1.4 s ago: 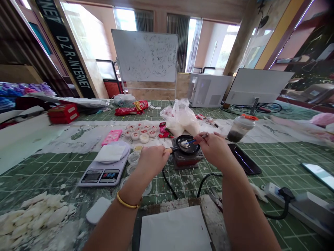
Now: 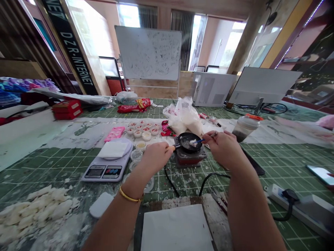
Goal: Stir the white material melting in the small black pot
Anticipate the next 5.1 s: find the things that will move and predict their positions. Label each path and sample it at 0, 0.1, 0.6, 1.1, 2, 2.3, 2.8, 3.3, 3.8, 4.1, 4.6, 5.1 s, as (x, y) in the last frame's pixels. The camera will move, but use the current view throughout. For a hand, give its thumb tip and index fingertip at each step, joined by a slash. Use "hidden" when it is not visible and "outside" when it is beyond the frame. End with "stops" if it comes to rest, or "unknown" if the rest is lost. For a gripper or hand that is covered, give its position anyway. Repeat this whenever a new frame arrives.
blue-handled stirring tool: (201, 141) (197, 144) (201, 140) (194, 142) (201, 144) (201, 143) (197, 138) (198, 144) (199, 140) (197, 140) (196, 141) (202, 142)
left hand: (173, 147)/(168, 155) (172, 149)/(169, 153) (171, 149)/(169, 153) (171, 149)/(168, 152) (171, 149)/(169, 153) (171, 149)/(169, 153) (171, 150)/(169, 153) (171, 150)/(169, 153) (171, 149)/(168, 154) (170, 146)/(166, 147) (142, 136)/(139, 133) (142, 150)/(142, 145)

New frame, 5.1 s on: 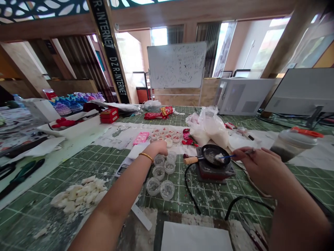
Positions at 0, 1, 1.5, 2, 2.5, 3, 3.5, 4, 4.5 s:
blue-handled stirring tool: (231, 156) (230, 157) (225, 154) (227, 156) (226, 153) (223, 155) (229, 157) (222, 153) (227, 155)
left hand: (165, 156)/(165, 151) (163, 148)/(162, 143) unknown

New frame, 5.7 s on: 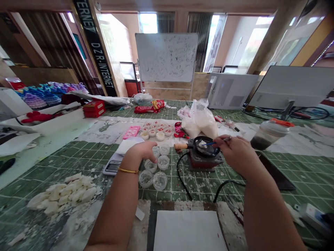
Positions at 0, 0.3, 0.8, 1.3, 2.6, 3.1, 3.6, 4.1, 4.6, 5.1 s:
blue-handled stirring tool: (214, 143) (213, 144) (220, 148) (216, 141) (216, 143) (212, 145) (222, 146) (221, 145) (221, 145) (228, 142)
left hand: (155, 163)/(158, 145) (152, 165)/(156, 145) (149, 159)/(153, 148) (183, 142)/(183, 137) (182, 146)/(182, 147) stops
right hand: (220, 141)/(216, 148) (219, 142)/(216, 148) (221, 142)/(218, 148) (221, 141)/(218, 148) (220, 141)/(216, 148) (218, 140)/(214, 148) (227, 139)/(223, 147) (224, 140)/(221, 148) (225, 140)/(222, 147) (232, 138)/(228, 145)

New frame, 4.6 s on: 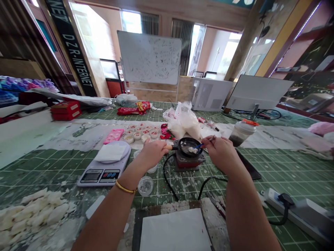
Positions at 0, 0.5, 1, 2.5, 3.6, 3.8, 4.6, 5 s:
blue-handled stirring tool: (202, 144) (209, 141) (204, 144) (203, 146) (201, 144) (199, 145) (205, 142) (205, 144)

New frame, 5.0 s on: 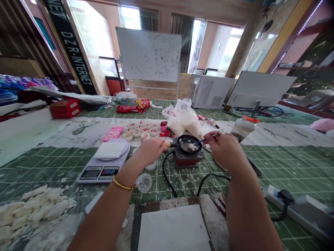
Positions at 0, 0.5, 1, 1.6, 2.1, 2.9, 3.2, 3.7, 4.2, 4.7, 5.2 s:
blue-handled stirring tool: (204, 140) (200, 139) (200, 143) (199, 140) (197, 143) (200, 139) stops
right hand: (205, 135)/(203, 141) (206, 135)/(204, 142) (201, 137)/(199, 143) (202, 136)/(199, 142) (200, 138)/(200, 145) (201, 135)/(200, 142) (199, 137)/(198, 144) (201, 137)/(200, 144) stops

